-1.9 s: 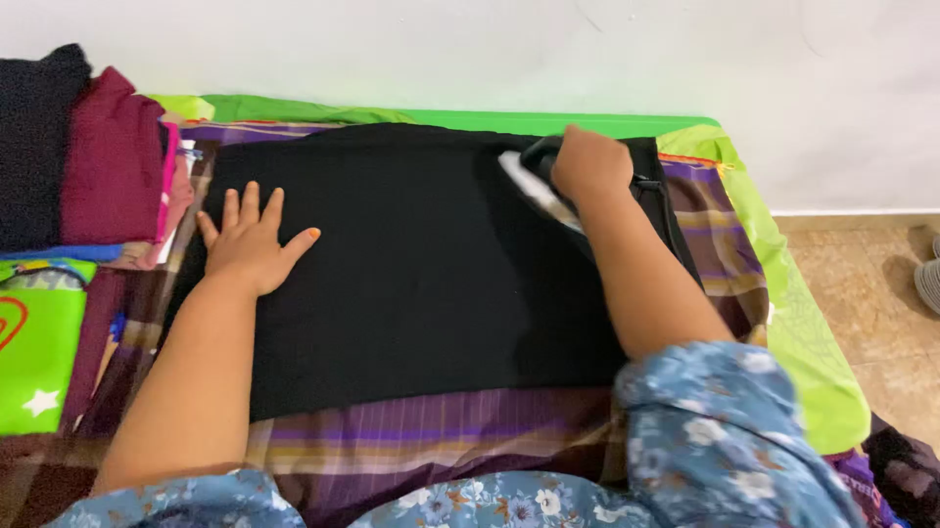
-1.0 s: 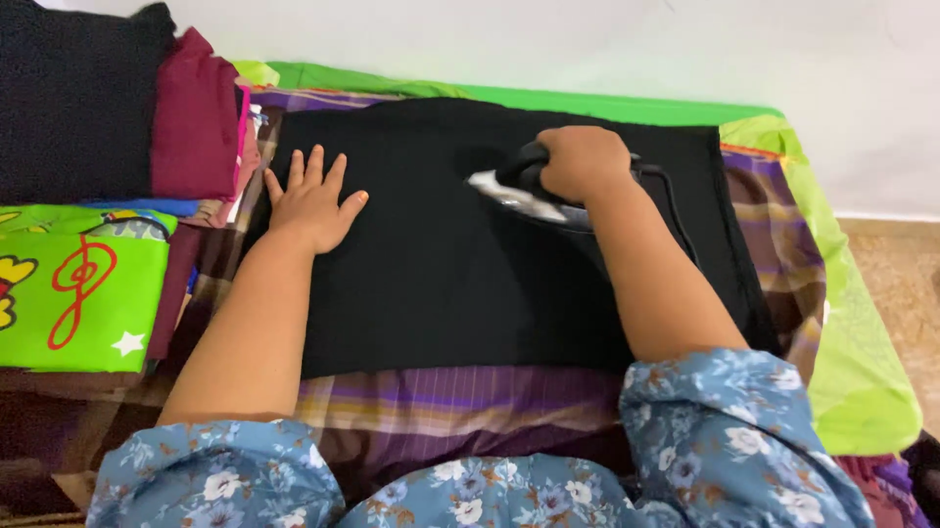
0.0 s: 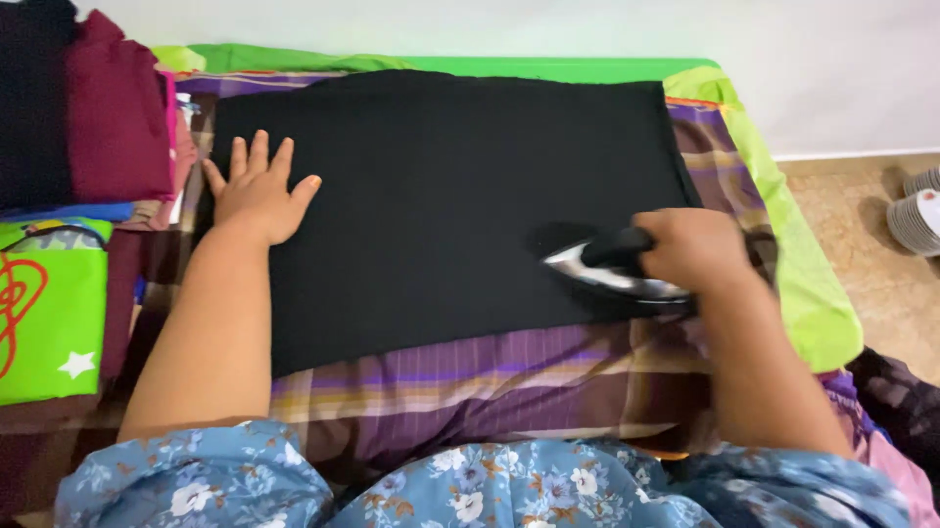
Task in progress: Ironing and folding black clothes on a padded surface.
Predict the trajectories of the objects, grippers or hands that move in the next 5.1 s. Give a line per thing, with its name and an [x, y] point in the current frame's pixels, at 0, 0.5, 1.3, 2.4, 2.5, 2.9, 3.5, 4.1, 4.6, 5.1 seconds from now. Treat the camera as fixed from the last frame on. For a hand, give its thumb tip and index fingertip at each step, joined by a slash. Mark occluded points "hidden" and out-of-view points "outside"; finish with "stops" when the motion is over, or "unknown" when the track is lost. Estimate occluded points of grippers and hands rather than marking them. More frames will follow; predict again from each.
black and silver clothes iron: [624, 268] [642, 283] [653, 137] [584, 190] [527, 205] [561, 188] [472, 224] [615, 175] [476, 276] [646, 268]
right hand: [652, 252]/[646, 242] [671, 270]/[670, 258] [668, 118]/[661, 100] [604, 169]/[593, 145] [543, 186]/[528, 165] [585, 168]/[581, 154] [504, 193]/[499, 182] [639, 152]/[640, 141] [508, 260]/[499, 247] [686, 248]/[686, 241]

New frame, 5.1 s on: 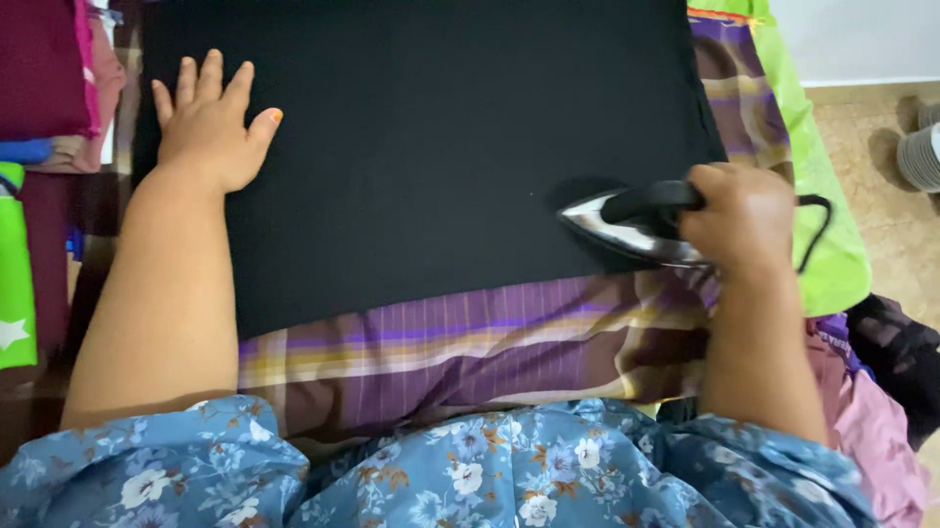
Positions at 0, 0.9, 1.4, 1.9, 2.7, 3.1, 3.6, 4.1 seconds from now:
black and silver clothes iron: [649, 223] [663, 213] [546, 223] [677, 69] [644, 64] [612, 89] [524, 40] [610, 74]
right hand: [694, 202]/[697, 194] [698, 195]/[712, 190] [581, 211]/[578, 199] [701, 43]/[728, 31] [678, 36]/[692, 25] [640, 64]/[660, 46] [553, 9]/outside [637, 51]/[653, 32]

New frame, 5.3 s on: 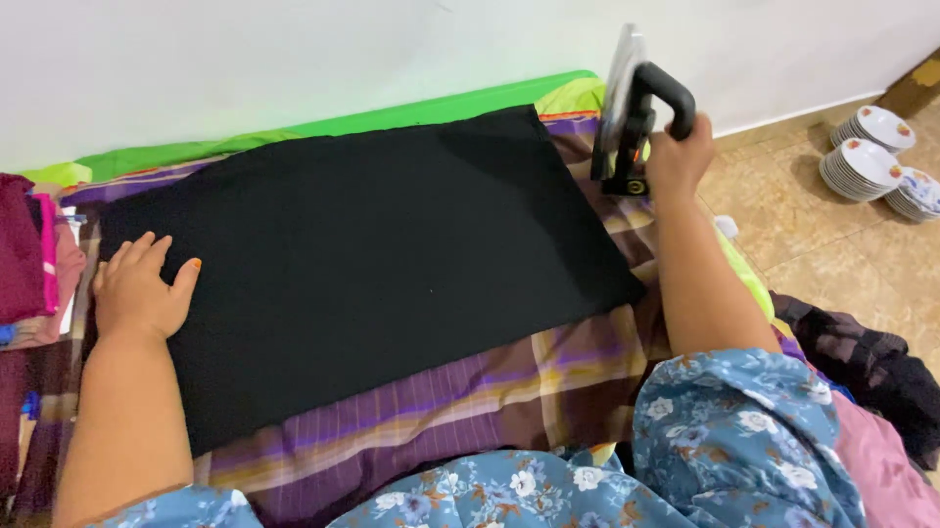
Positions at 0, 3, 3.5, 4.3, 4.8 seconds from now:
black and silver clothes iron: [634, 117] hidden hidden [623, 146] [623, 146]
black garment: [360, 261] [496, 94] [435, 183] [371, 277] [327, 291]
left hand: [194, 263]/[166, 235] [148, 159]/[140, 148] unknown

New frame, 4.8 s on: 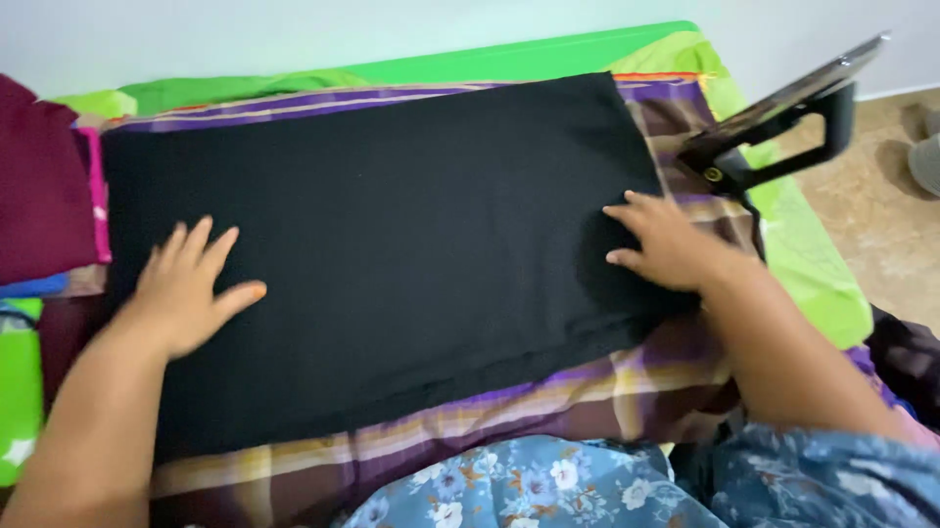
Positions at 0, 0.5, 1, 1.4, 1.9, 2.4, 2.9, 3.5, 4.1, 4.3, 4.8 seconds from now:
black and silver clothes iron: [778, 129] [778, 129] [778, 129] [737, 87] [529, 156] [562, 164] [599, 111] [408, 248] [426, 215] [341, 271] [400, 289]
left hand: [258, 291]/[228, 228] [388, 407]/[395, 292] [354, 348]/[347, 311] [308, 233]/[277, 184] [256, 232]/[214, 188] [256, 231]/[213, 183] [254, 233]/[212, 187] [251, 232]/[206, 186] [239, 223]/[206, 178] stops
right hand: [615, 259]/[610, 210] [644, 261]/[658, 220] [757, 220]/[806, 179] [754, 117]/[777, 99] [593, 131]/[599, 123] [658, 158]/[670, 141] [638, 79]/[667, 77] [496, 228]/[489, 216] [559, 167]/[557, 158] [433, 234]/[429, 222] [631, 236]/[630, 224]

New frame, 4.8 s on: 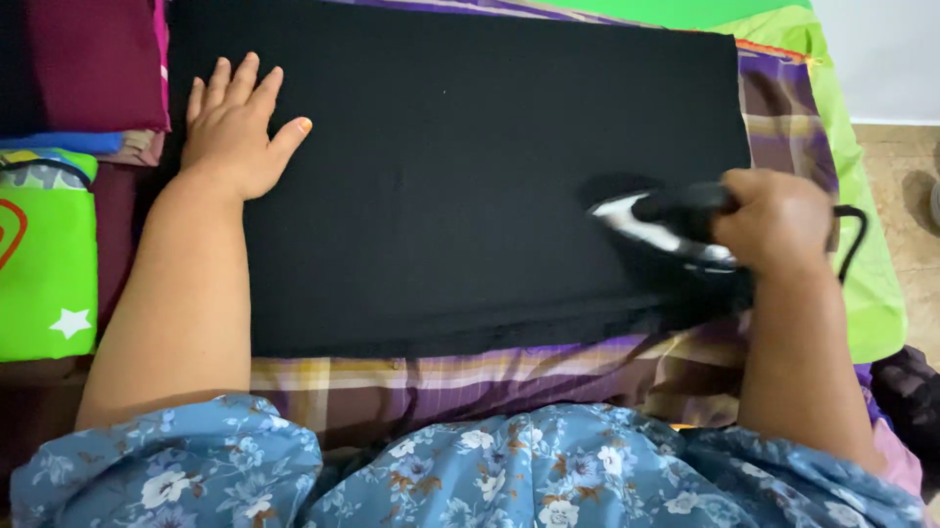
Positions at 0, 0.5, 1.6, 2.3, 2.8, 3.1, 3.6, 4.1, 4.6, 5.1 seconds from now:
black and silver clothes iron: [676, 226] [585, 283] [595, 73] [577, 108] [725, 87] [725, 150] [740, 135] [714, 153] [732, 120] [646, 223]
right hand: [718, 222]/[721, 209] [621, 287]/[621, 270] [625, 45]/[629, 27] [592, 81]/[593, 58] [754, 56]/[772, 53] [751, 135]/[767, 116] [750, 106]/[776, 94] [733, 135]/[742, 123] [756, 91]/[779, 80] [639, 211]/[635, 190]

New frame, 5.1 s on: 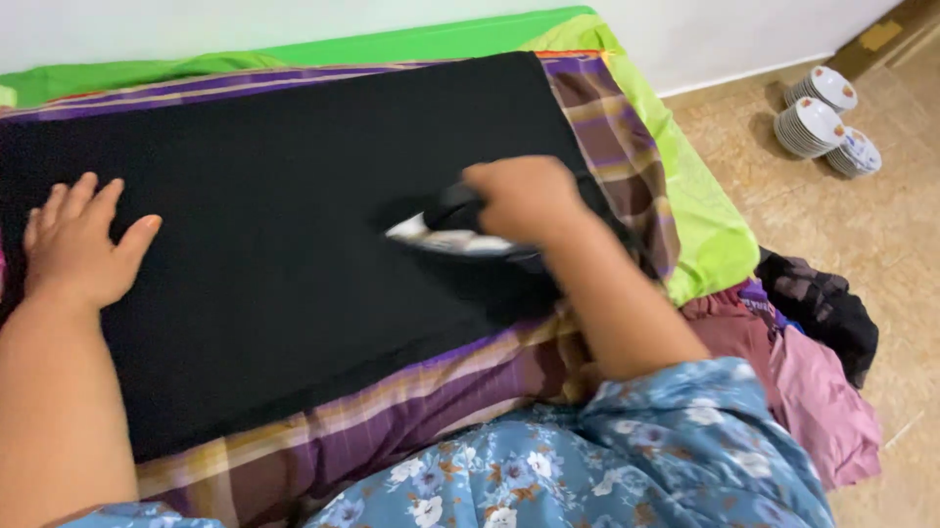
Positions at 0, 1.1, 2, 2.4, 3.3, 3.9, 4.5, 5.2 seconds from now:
black and silver clothes iron: [464, 224] [496, 283] [684, 82] [701, 96] stops
black garment: [294, 238] [294, 238] [294, 238] [294, 238] [336, 185] [343, 146] [327, 154] [383, 215]
left hand: [152, 222]/[108, 180] [123, 233]/[81, 199] [240, 465]/[174, 360] [166, 466]/[154, 407] [23, 296]/[28, 276] [41, 118]/[26, 100] [114, 261]/[124, 232] [96, 404]/[124, 343]
right hand: [489, 212]/[481, 194] [503, 281]/[494, 270] [678, 120]/[690, 109] [682, 147]/[715, 126] [614, 194]/[589, 170] [551, 55]/[547, 34] [558, 146]/[547, 131] [716, 208]/[715, 167]

